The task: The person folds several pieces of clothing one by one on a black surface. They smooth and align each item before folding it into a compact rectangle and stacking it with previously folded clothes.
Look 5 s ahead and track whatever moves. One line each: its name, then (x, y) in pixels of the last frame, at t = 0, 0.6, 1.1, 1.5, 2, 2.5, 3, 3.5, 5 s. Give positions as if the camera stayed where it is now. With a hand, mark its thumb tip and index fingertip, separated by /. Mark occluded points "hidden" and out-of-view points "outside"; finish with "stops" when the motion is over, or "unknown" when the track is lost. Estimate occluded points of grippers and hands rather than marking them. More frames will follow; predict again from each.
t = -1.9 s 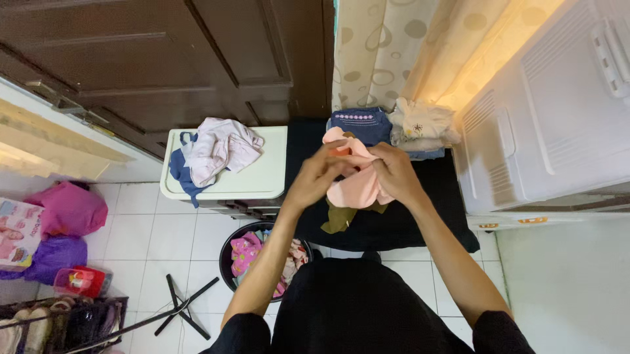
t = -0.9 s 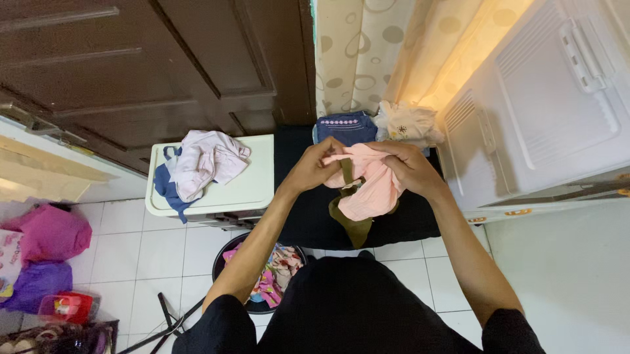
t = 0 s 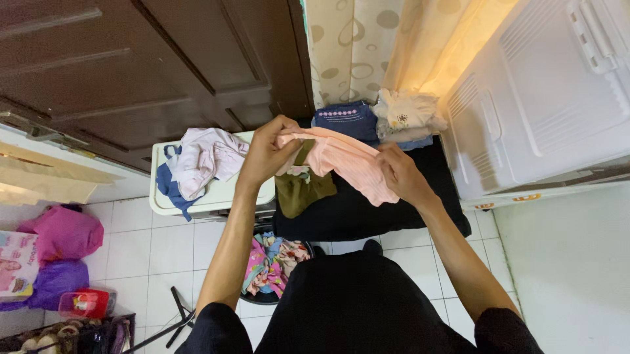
peach and olive green baby dress: (327, 162) (324, 164) (323, 166) (320, 165) (316, 165) (302, 161) (298, 163) (306, 159) (290, 174)
left hand: (301, 141)/(299, 132) (288, 142)/(285, 134) (287, 145)/(285, 138) (290, 143)/(288, 138) (287, 140)/(284, 133) (287, 137)/(282, 129) (257, 136)/(251, 129) (264, 136)/(259, 130) (258, 164)/(261, 158)
right hand: (382, 162)/(379, 158) (370, 175)/(371, 168) (371, 176)/(373, 176) (368, 181)/(368, 178) (364, 182)/(361, 173) (322, 189)/(331, 170) (361, 171)/(365, 170) (379, 169)/(377, 161) (338, 162)/(341, 164)

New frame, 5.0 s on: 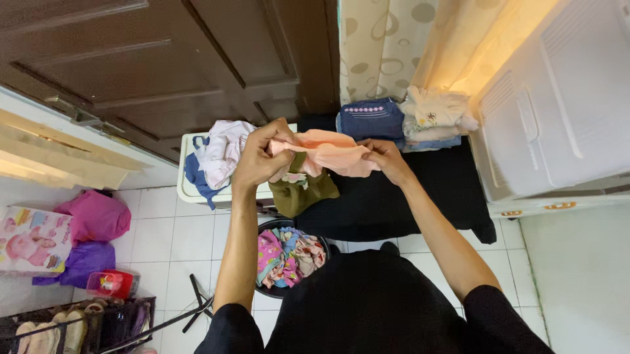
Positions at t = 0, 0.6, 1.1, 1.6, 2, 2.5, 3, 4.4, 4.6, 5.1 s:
peach and olive green baby dress: (315, 165) (309, 170) (320, 170) (361, 193) (359, 187) (355, 178) (355, 176) (385, 184) (384, 184) (389, 173)
left hand: (286, 153)/(291, 146) (286, 155)/(288, 149) (293, 144)/(291, 137) (361, 177)/(362, 139) (357, 156)/(353, 153) (347, 147)/(343, 143) (347, 154)/(344, 145) (400, 170)/(395, 166) (399, 169)/(393, 165) (384, 165)/(385, 151)
right hand: (362, 157)/(365, 159) (347, 170)/(349, 132) (352, 165)/(358, 159) (366, 165)/(367, 166) (390, 196)/(391, 169) (401, 189)/(406, 176) (412, 167)/(418, 167) (412, 168)/(413, 160) (410, 167)/(410, 156) (447, 147)/(459, 122)

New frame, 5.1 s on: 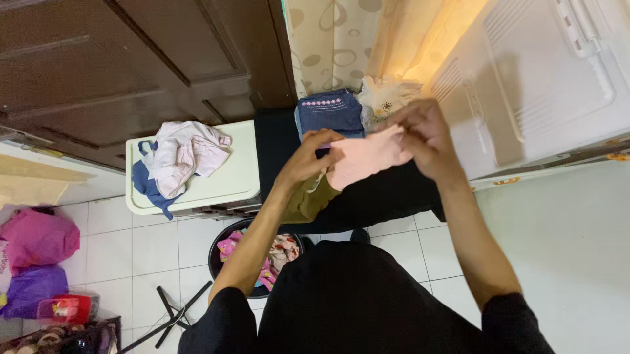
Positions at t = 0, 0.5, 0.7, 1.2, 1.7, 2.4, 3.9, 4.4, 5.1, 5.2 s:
peach and olive green baby dress: (346, 167) (349, 142) (363, 134) (375, 132) (350, 120) (351, 128) (293, 180) (297, 179) (312, 174) (312, 173)
left hand: (342, 159)/(343, 145) (326, 136)/(329, 121) (331, 151)/(320, 146) (330, 163)/(326, 142) (295, 124)/(290, 114) (278, 135)/(275, 113) (219, 161)/(221, 159) (227, 153)/(229, 154) (278, 160)/(276, 165) (278, 164)/(277, 168)
right hand: (397, 137)/(405, 111) (391, 72)/(399, 33) (426, 47)/(439, 3) (475, 64)/(489, 36) (470, 88)/(488, 74) (422, 84)/(439, 72) (340, 202)/(339, 189) (358, 201)/(359, 197) (364, 173)/(363, 166) (359, 168)/(357, 159)

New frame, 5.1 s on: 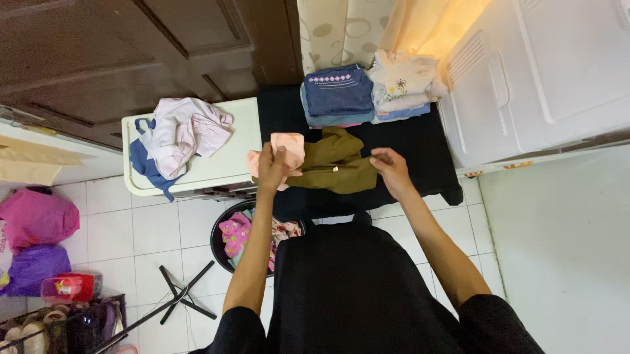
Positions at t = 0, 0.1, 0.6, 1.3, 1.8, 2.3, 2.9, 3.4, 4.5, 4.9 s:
peach and olive green baby dress: (317, 161) (318, 160) (313, 162) (312, 162) (301, 157) (318, 118) (341, 120) (346, 165) (327, 166) (326, 163)
left hand: (282, 146)/(280, 152) (282, 150)/(281, 155) (280, 157)/(277, 163) (279, 157)/(279, 160) (234, 134)/(225, 133) (194, 68)/(199, 67) (252, 114)/(256, 105) (312, 204)/(314, 200) (288, 171)/(279, 179) (285, 165)/(276, 166)
right hand: (371, 161)/(371, 154) (366, 156)/(364, 146) (351, 139)/(348, 129) (346, 140)/(347, 137) (362, 130)/(361, 122) (411, 112)/(412, 100) (434, 130)/(429, 125) (390, 207)/(389, 191) (302, 125)/(305, 117) (309, 115)/(306, 111)

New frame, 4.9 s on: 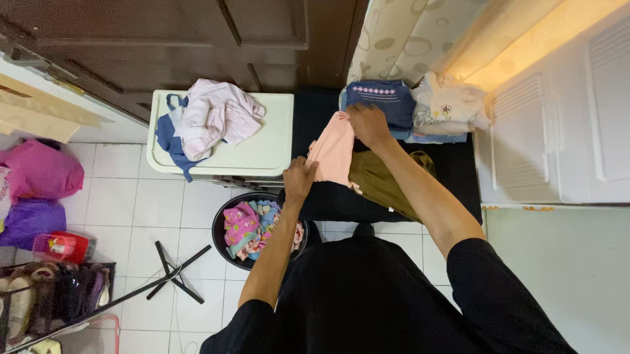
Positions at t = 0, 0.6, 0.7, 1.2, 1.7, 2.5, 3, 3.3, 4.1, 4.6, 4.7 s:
peach and olive green baby dress: (358, 169) (365, 174) (364, 176) (366, 174) (375, 168) (381, 175) (380, 174) (379, 173) stops
left hand: (316, 163)/(306, 163) (341, 172)/(333, 158) (341, 172)/(330, 156) (321, 166)/(319, 154) (322, 171)/(320, 164) (372, 169)/(366, 149) (370, 169)/(364, 149) (370, 169)/(363, 150) (325, 154)/(306, 136) (313, 154)/(303, 156) (312, 156)/(302, 158)
right hand: (352, 119)/(349, 114) (358, 139)/(348, 133) (357, 149)/(349, 142) (377, 171)/(366, 162) (379, 186)/(370, 182) (428, 166)/(424, 149) (431, 159)/(429, 147) (450, 151)/(453, 150) (417, 180)/(438, 172) (431, 199)/(446, 185) (430, 204)/(444, 190)

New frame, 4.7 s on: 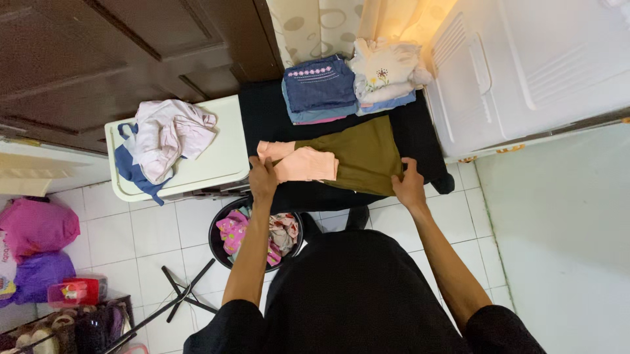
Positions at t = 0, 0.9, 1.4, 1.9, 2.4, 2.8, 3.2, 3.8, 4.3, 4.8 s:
left hand: (269, 158)/(260, 163) (311, 166)/(297, 147) (318, 167)/(304, 146) (327, 172)/(317, 152) (315, 159)/(315, 152) (309, 156)/(311, 152) (314, 155)/(319, 150) (326, 178)/(314, 171) (311, 179)/(303, 174) (293, 171)/(260, 166)
right hand: (394, 177)/(404, 159) (361, 148)/(372, 128) (381, 204)/(380, 179) (392, 172)/(392, 172) (384, 153)/(389, 153) (384, 146)/(390, 143) (353, 160)/(361, 151) (327, 158)/(327, 158) (333, 164)/(340, 158) (335, 170)/(333, 157)

